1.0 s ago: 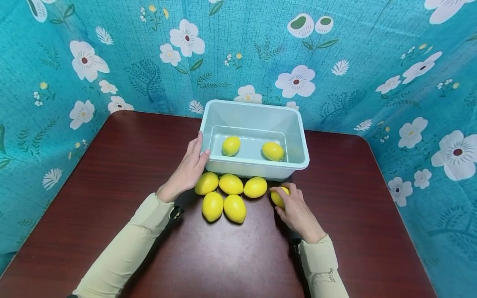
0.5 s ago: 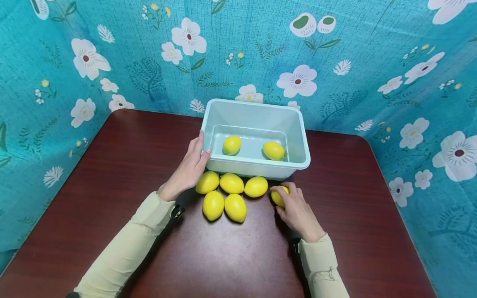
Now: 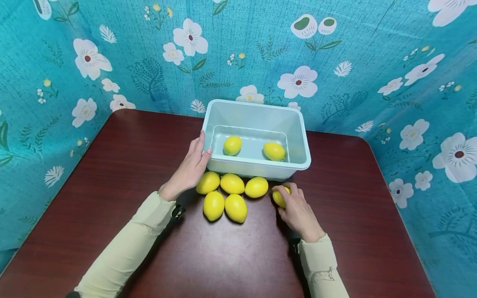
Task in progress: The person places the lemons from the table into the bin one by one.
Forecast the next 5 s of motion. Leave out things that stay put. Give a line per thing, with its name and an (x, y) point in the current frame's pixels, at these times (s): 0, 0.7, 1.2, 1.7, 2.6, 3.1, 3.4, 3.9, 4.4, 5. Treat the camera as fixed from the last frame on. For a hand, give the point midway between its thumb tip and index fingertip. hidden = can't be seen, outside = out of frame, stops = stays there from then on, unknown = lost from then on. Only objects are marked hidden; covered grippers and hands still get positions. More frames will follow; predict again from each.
yellow lemon: (281, 196) (282, 196) (283, 195) (283, 195) (283, 193) (283, 191) (282, 189) (286, 186) (288, 182) (290, 178)
right hand: (281, 200) (280, 198) (281, 196) (281, 195) (281, 192) (282, 189) (283, 187) (288, 184) (291, 181) (291, 178)

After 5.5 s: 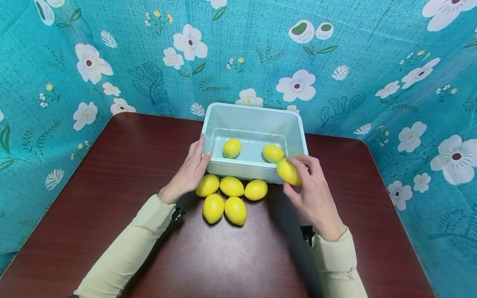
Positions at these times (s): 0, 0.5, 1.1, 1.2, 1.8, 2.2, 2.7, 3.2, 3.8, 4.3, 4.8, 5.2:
yellow lemon: (289, 171) (289, 162) (287, 153) (287, 152) (284, 150) (285, 153) (273, 161) hidden hidden hidden hidden hidden
right hand: (291, 173) (291, 162) (290, 153) (289, 152) (287, 151) (288, 153) (287, 155) (287, 156) (285, 159) (283, 166) (279, 175) (267, 189)

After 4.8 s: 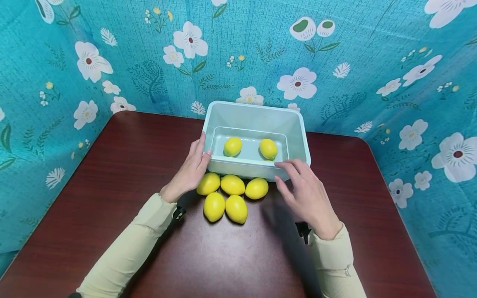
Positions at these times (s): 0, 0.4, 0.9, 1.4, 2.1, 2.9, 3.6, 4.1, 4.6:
yellow lemon: (256, 189) (256, 189) (256, 189) (256, 190) (256, 190) (261, 195) (265, 200) stops
right hand: (280, 174) (268, 188) (259, 196) (257, 196) (258, 195) (263, 198) (266, 203) stops

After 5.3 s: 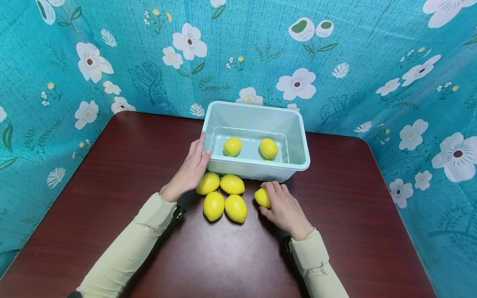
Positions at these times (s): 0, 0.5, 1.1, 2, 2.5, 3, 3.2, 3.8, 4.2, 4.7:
yellow lemon: (264, 198) (263, 198) (263, 196) (265, 194) (266, 192) (268, 189) (268, 188) (268, 184) (269, 179) (274, 169)
right hand: (266, 198) (263, 197) (263, 196) (263, 192) (265, 190) (266, 187) (266, 186) (267, 182) (267, 179) (272, 167)

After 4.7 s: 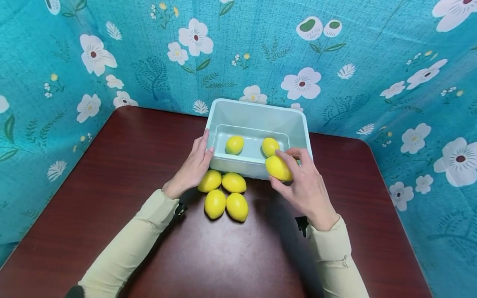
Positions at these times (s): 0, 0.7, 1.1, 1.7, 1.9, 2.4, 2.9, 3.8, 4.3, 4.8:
yellow lemon: (279, 168) (290, 155) (291, 150) (288, 149) (286, 149) (276, 159) hidden hidden hidden hidden
right hand: (277, 166) (289, 154) (291, 148) (289, 146) (287, 147) (291, 146) (290, 149) (278, 158) (262, 174) (240, 198)

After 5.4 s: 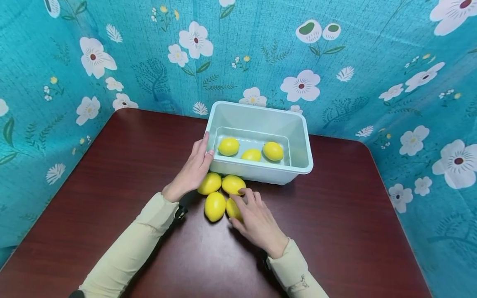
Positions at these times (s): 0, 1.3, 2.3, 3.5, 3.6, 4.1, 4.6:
yellow lemon: (236, 209) (235, 208) (244, 209) (257, 207) stops
right hand: (234, 207) (231, 210) (243, 214) (254, 212) stops

